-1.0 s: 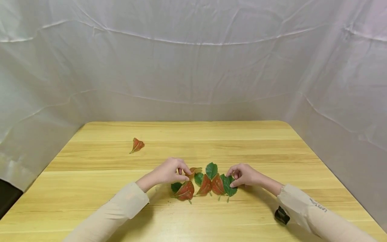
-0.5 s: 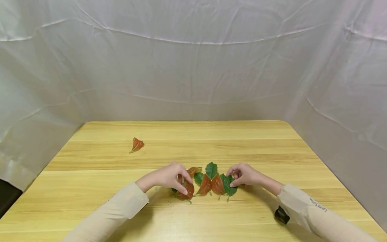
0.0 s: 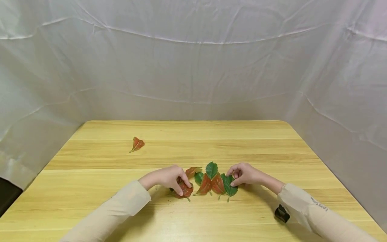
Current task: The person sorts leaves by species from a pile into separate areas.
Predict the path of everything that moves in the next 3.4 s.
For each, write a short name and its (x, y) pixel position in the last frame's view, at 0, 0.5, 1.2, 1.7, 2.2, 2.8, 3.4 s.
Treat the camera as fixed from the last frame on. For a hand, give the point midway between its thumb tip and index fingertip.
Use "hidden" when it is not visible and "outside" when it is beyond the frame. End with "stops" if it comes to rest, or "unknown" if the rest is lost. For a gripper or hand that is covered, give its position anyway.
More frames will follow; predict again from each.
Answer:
small dark green leaf: (212, 169) (212, 169) (212, 169) (211, 169) (210, 163) (212, 155) (212, 147)
right hand: (230, 181) (227, 169) (217, 165) (215, 168) (214, 163) (217, 154) (217, 144)

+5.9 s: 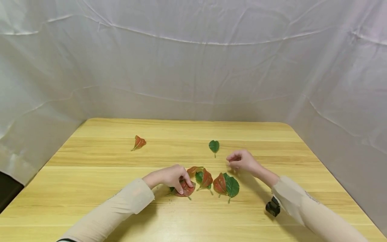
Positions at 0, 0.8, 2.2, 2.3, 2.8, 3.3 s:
broad red leaf: (186, 189) (187, 189) (181, 172) (180, 171) (174, 161) (171, 153)
left hand: (188, 191) (189, 191) (183, 173) (183, 172) (177, 162) (173, 153)
right hand: (230, 162) (229, 179) stops

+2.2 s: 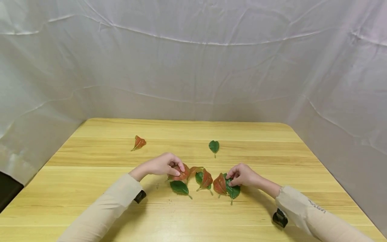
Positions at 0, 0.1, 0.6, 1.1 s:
broad red leaf: (181, 173) (180, 171) (174, 161) (171, 153)
left hand: (183, 174) (183, 173) (176, 162) (173, 153)

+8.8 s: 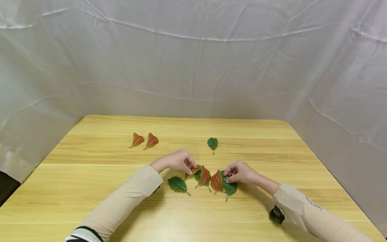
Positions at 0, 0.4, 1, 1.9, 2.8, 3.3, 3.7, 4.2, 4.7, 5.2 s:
oval green leaf: (226, 180) (225, 180) (225, 180) (228, 180) (228, 169) (229, 159) (228, 153) (230, 148) (227, 142) (225, 143)
right hand: (227, 179) (225, 170) (221, 173) (224, 173) (230, 164) (233, 157) (234, 150) (234, 142) (231, 137) (229, 137)

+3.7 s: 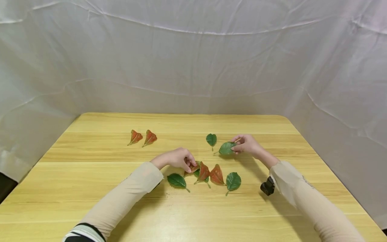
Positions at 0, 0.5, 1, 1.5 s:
oval green leaf: (227, 149) (229, 144) (225, 138) (224, 139)
right hand: (233, 146) (233, 138) (230, 133) (228, 133)

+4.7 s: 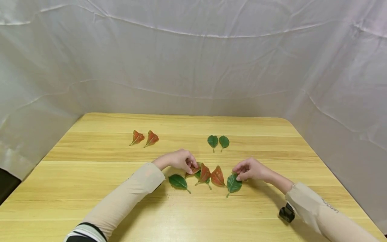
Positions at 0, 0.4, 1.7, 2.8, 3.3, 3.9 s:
reddish-brown leaf: (193, 169) (193, 169) (195, 165) (187, 152) (179, 145) (169, 141)
left hand: (196, 171) (196, 171) (198, 166) (190, 154) (181, 147) (171, 140)

